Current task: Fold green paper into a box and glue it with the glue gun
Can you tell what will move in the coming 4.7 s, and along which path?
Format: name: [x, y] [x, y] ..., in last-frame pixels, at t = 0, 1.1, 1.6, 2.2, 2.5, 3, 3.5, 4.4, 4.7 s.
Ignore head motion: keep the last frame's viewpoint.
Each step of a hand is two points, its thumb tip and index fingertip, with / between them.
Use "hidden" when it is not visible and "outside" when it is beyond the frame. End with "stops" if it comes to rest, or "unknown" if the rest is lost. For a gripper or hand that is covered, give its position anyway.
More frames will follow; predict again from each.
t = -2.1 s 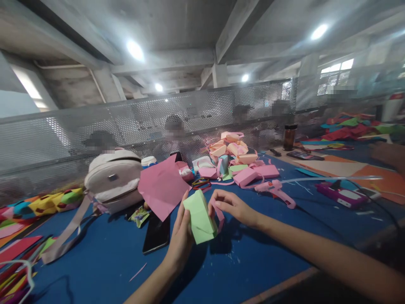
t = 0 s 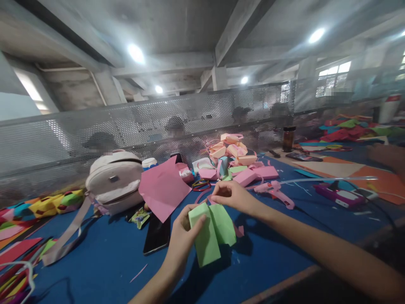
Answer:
green folded paper box: [211, 232] [208, 228] [211, 223] [219, 239] [221, 244] [222, 247] [226, 244] stops
pink paper strip: [238, 229] [208, 201] [241, 252] [246, 271] [243, 272] [246, 269] stops
left hand: [208, 213]/[204, 210] [204, 207]/[199, 201] [189, 212]/[221, 220] [205, 265]/[234, 259] [206, 246]/[229, 244] [205, 256]/[232, 244] [230, 284]/[238, 250] [235, 288]/[238, 250] [236, 284]/[239, 252]
right hand: [209, 199]/[215, 201] [210, 206]/[210, 204] [211, 198]/[209, 197] [216, 221]/[215, 221] [214, 221]/[215, 222] [215, 217]/[217, 221] stops

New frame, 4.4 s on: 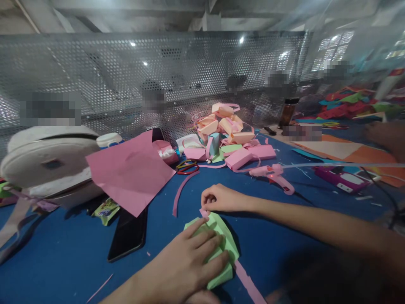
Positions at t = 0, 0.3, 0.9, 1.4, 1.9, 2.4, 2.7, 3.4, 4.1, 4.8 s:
pink paper strip: [240, 271] [239, 270] [239, 270] [238, 270] [239, 271] [238, 272] [240, 276] [236, 279] stops
left hand: outside/[231, 257] outside/[231, 259] outside/[229, 258] [221, 281]/[227, 256] [222, 279]/[230, 255] [223, 278]/[229, 260] [220, 288]/[227, 270] [223, 280]/[228, 264] stops
right hand: [206, 209]/[203, 212] [206, 211]/[204, 214] [210, 221]/[210, 222] [216, 222]/[212, 230] [211, 224]/[206, 221] [202, 213]/[201, 218] [202, 214]/[205, 222] [206, 219]/[205, 221] [211, 233]/[219, 234] [214, 235]/[222, 237]

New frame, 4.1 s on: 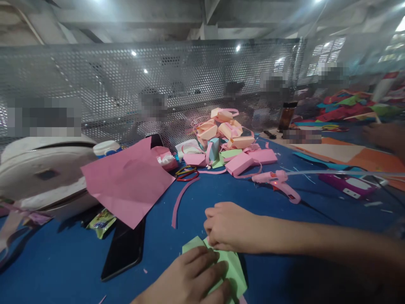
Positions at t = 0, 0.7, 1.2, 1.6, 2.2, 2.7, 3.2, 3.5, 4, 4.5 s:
green folded paper box: [223, 268] [223, 273] stops
pink hot glue gun: [277, 181] [277, 181] [277, 181] [274, 183] [224, 202] [215, 212] [212, 213] [212, 214] [212, 212] [210, 210]
left hand: outside/[234, 285] [226, 303]/[234, 287] outside/[233, 292] outside/[232, 295] outside/[231, 294] outside/[229, 292] stops
right hand: [213, 246]/[222, 247] [216, 250]/[225, 252] [293, 201]/[300, 197] [271, 194]/[272, 196] [230, 214]/[238, 210] [224, 223]/[234, 216] [219, 223]/[235, 216] [218, 224]/[238, 215] [218, 224]/[238, 217] [217, 219]/[238, 214]

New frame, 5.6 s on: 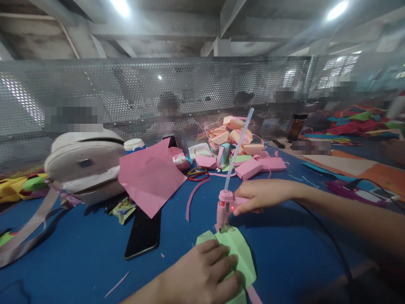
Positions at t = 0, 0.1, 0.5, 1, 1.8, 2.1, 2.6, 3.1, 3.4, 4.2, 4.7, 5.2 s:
pink hot glue gun: [227, 206] [228, 209] [228, 209] [229, 210] [229, 209] [227, 206] [229, 209] [233, 204] [241, 193] [272, 181] [275, 184] [275, 184]
right hand: [233, 216]/[253, 213] [233, 218]/[254, 214] [233, 220]/[254, 216] [235, 222]/[256, 216] [235, 218]/[263, 221] [234, 215]/[260, 220] [235, 218]/[256, 223] [237, 212]/[250, 220] [243, 196]/[248, 206] [270, 189]/[273, 194] [291, 199]/[286, 189] [247, 213]/[235, 209]

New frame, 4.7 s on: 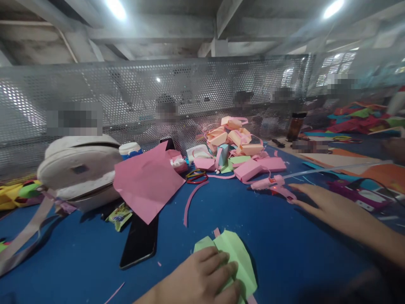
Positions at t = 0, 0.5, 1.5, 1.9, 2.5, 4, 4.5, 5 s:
right hand: [291, 201]/[287, 190] [245, 218]/[234, 214] [217, 221]/[208, 225] [219, 231]/[210, 230] [223, 235]/[213, 232] [221, 226]/[221, 241] stops

